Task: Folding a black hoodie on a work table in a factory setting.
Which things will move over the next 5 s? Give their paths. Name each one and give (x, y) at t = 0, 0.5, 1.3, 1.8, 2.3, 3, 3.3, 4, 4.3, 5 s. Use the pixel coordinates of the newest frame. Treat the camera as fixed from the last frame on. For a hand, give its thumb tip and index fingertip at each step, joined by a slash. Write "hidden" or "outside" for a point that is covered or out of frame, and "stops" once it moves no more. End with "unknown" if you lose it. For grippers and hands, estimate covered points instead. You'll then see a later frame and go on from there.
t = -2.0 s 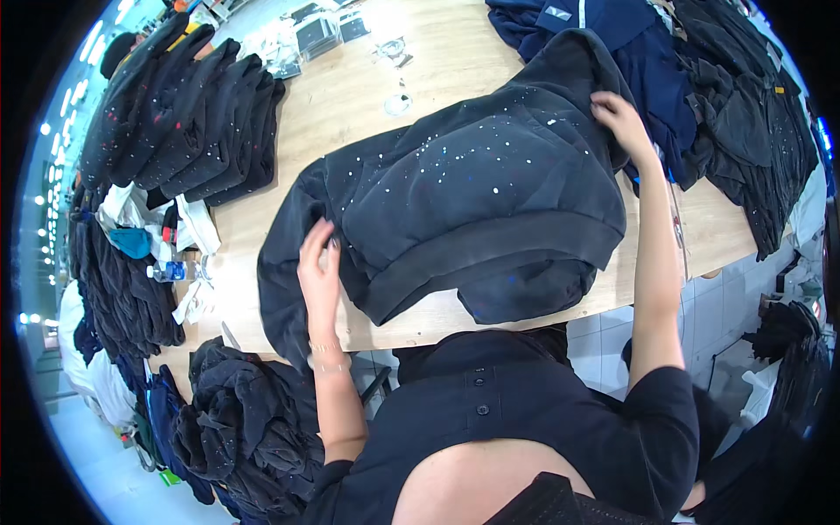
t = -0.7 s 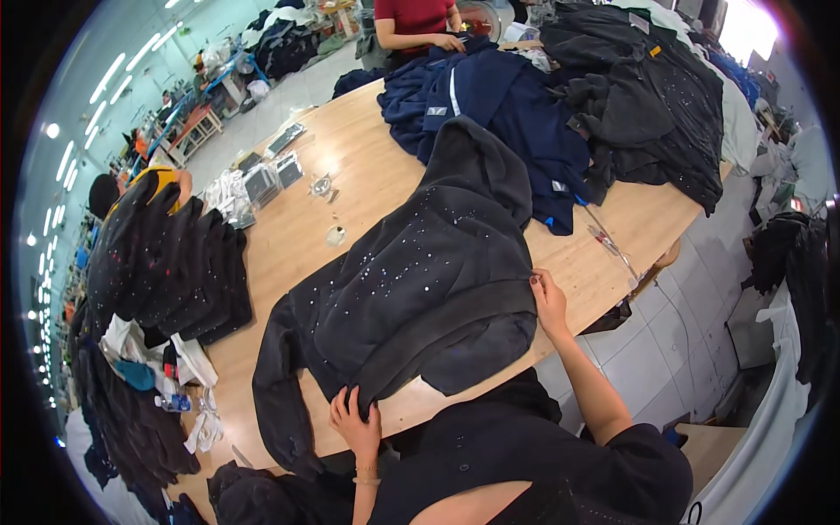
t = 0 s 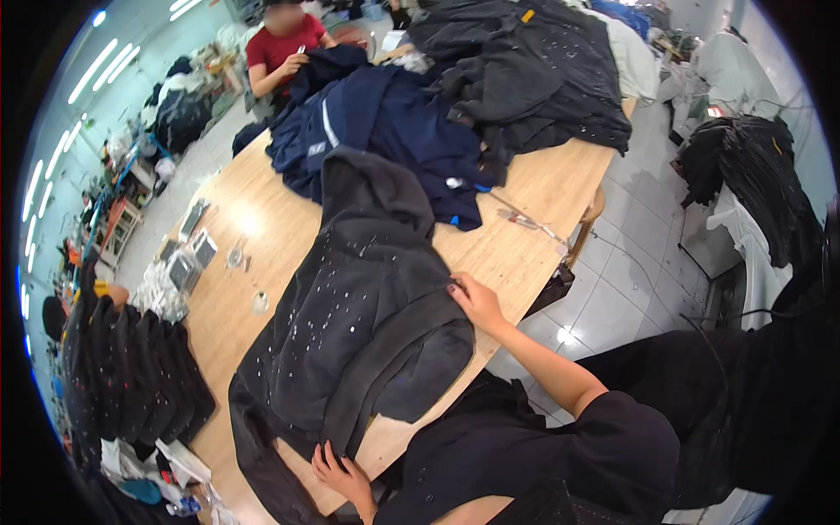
black paint-splattered hoodie: (352, 322) (339, 323) (293, 333) (241, 322) (180, 305) (324, 325) (324, 327) (312, 335) (317, 330) (303, 292)
left hand: (344, 457)/(325, 442) (316, 463)/(297, 449) (203, 443)/(198, 416) (70, 344)/(69, 331) (131, 473)/(116, 447) (299, 489)/(288, 465) (296, 493)/(282, 469) (301, 490)/(278, 469) (303, 487)/(288, 464) (247, 440)/(245, 434)
right hand: (451, 288)/(454, 277) (469, 320)/(450, 295) (405, 343)/(384, 335) outside (483, 99)/(459, 87) (488, 270)/(465, 270) (490, 268)/(466, 270) (498, 264)/(474, 260) (495, 268)/(467, 265) (435, 209)/(430, 213)

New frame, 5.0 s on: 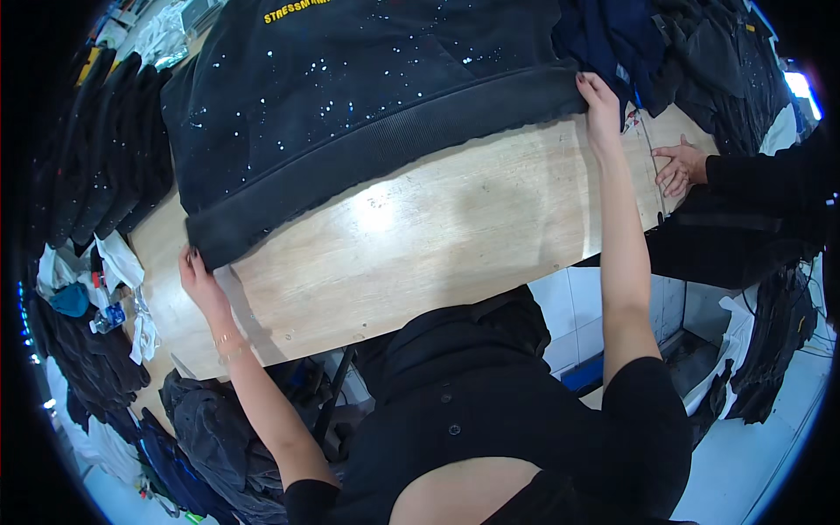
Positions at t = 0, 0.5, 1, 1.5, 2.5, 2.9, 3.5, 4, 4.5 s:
black paint-splattered hoodie: (361, 72) (337, 80) (366, 69) (357, 53) (357, 55) (353, 55) (359, 53) (363, 52) (366, 39)
left hand: (195, 251)/(195, 240) (190, 236)/(185, 233) (203, 229)/(203, 222) (199, 234)/(198, 229) (201, 236)/(199, 231) (203, 240)/(202, 234) (202, 239)/(202, 240) (206, 236)/(204, 240) (217, 250)/(207, 240)
right hand: (576, 79)/(566, 78) (563, 66)/(559, 62) (547, 82)/(546, 83) (545, 71)/(543, 74) (548, 70)/(545, 76) (548, 75)/(545, 80) (555, 83)/(553, 86) (546, 82)/(545, 84) (534, 70)/(534, 71)

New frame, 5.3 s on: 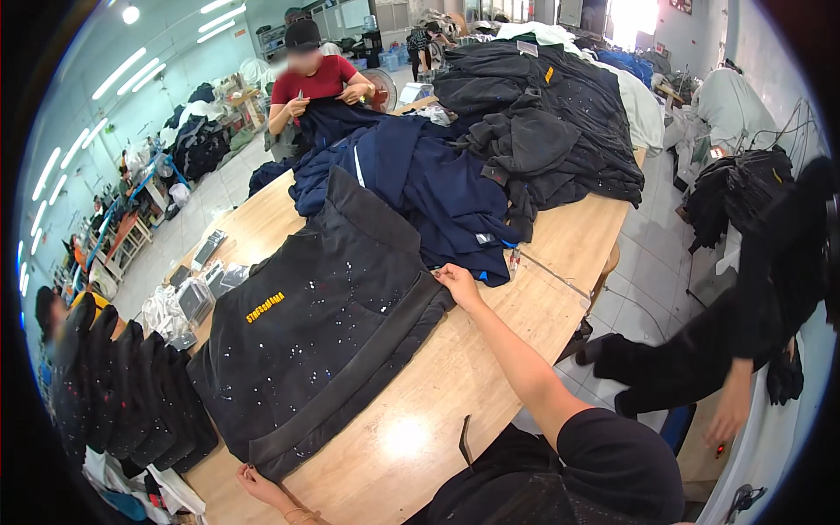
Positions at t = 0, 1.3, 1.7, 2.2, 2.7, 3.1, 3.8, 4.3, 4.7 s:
black paint-splattered hoodie: (315, 328) (316, 330) (316, 329) (317, 330) (317, 332) (319, 339) (365, 405) (350, 402) (351, 404)
left hand: (249, 468)/(247, 465) (250, 469)/(248, 466) (249, 468)/(247, 465) (250, 468)/(247, 466) (251, 470)/(249, 466) (269, 479)/(261, 467) outside (370, 398)/(361, 377) (275, 467)/(264, 451)
right hand: (436, 275)/(438, 278) (438, 275)/(439, 278) (437, 275)/(438, 278) (436, 275)/(439, 278) (438, 277)/(440, 280) (461, 285)/(450, 283) (538, 346)/(529, 350) (359, 371)/(340, 360) (397, 327)/(387, 304)

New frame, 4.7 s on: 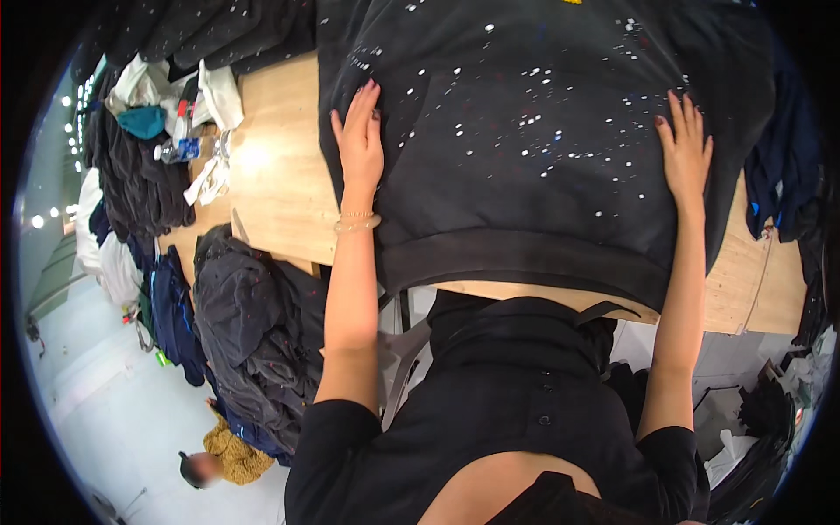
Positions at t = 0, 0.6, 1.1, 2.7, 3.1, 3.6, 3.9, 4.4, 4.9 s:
black paint-splattered hoodie: (532, 118) (540, 126) (554, 126) hidden (525, 121) (521, 136) stops
red-handled thread snips: hidden hidden hidden (457, 64) (448, 63) (590, 131) stops
left hand: (374, 112)/(377, 86) (386, 102)/(387, 88) (428, 76)/(431, 74) unknown
right hand: (659, 121)/(672, 94) (673, 133)/(674, 111) (745, 225)/(757, 220) (459, 70)/(461, 55) (454, 68)/(462, 53) (582, 138)/(588, 124) (581, 137)/(589, 122) stops

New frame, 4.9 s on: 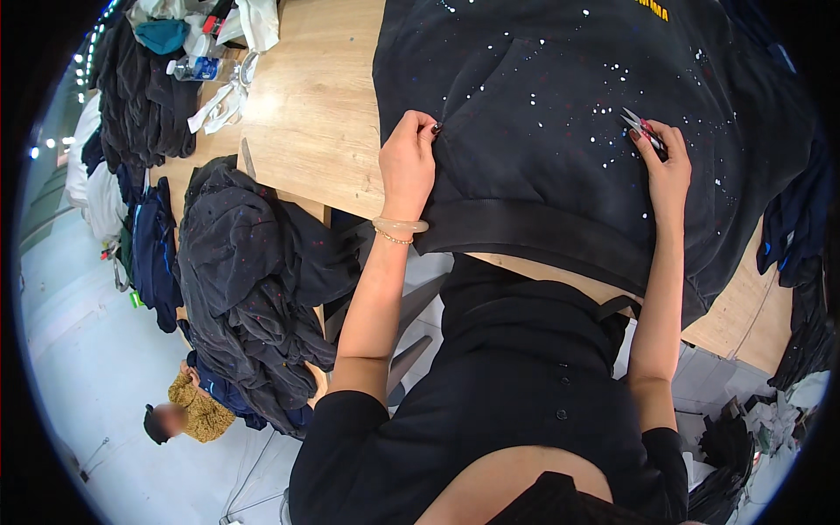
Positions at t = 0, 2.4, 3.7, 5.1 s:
black paint-splattered hoodie: (580, 121) hidden (579, 117) (626, 120)
red-handled thread snips: (643, 129) (464, 118) (765, 234) (679, 216)
right hand: (635, 134)/(643, 124) (464, 128)/(474, 113) (770, 224)/(764, 219) (666, 213)/(668, 218)

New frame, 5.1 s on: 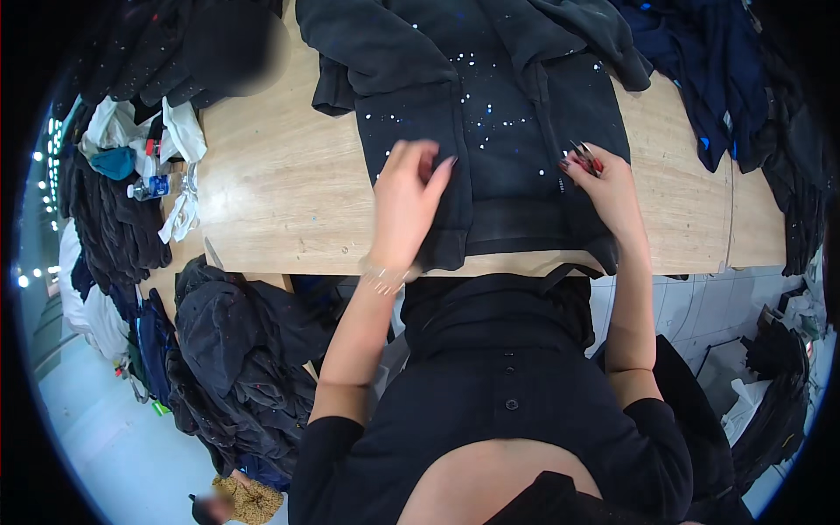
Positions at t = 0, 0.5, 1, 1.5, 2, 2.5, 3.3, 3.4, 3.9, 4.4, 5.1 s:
black paint-splattered hoodie: (486, 98) (483, 94) (478, 95) (477, 100) (480, 98) (442, 110) (441, 104) (359, 119) (480, 194) (489, 177) (503, 139)
red-handled thread snips: (585, 159) (514, 105) (499, 99) (456, 103) (451, 106) (521, 84) (623, 67) (637, 66) (725, 236) (717, 214) (728, 195)
left hand: (446, 169)/(434, 152) (423, 111)/(428, 114) (430, 113)/(433, 116) (426, 109)/(428, 116) (435, 107)/(434, 113) (302, 174)/(298, 171) (438, 65)/(438, 55) (314, 121)/(310, 106) (263, 268)/(254, 246) (355, 45)/(360, 70) (362, 26)/outside
right hand: (569, 163)/(576, 166) (513, 113)/(526, 121) (502, 104)/(508, 109) (459, 108)/(466, 94) (459, 107)/(458, 93) (643, 75)/(640, 77) (559, 39)/(571, 42) (645, 44)/(641, 45) (717, 226)/(718, 234) (713, 213)/(715, 217) (722, 188)/(721, 191)

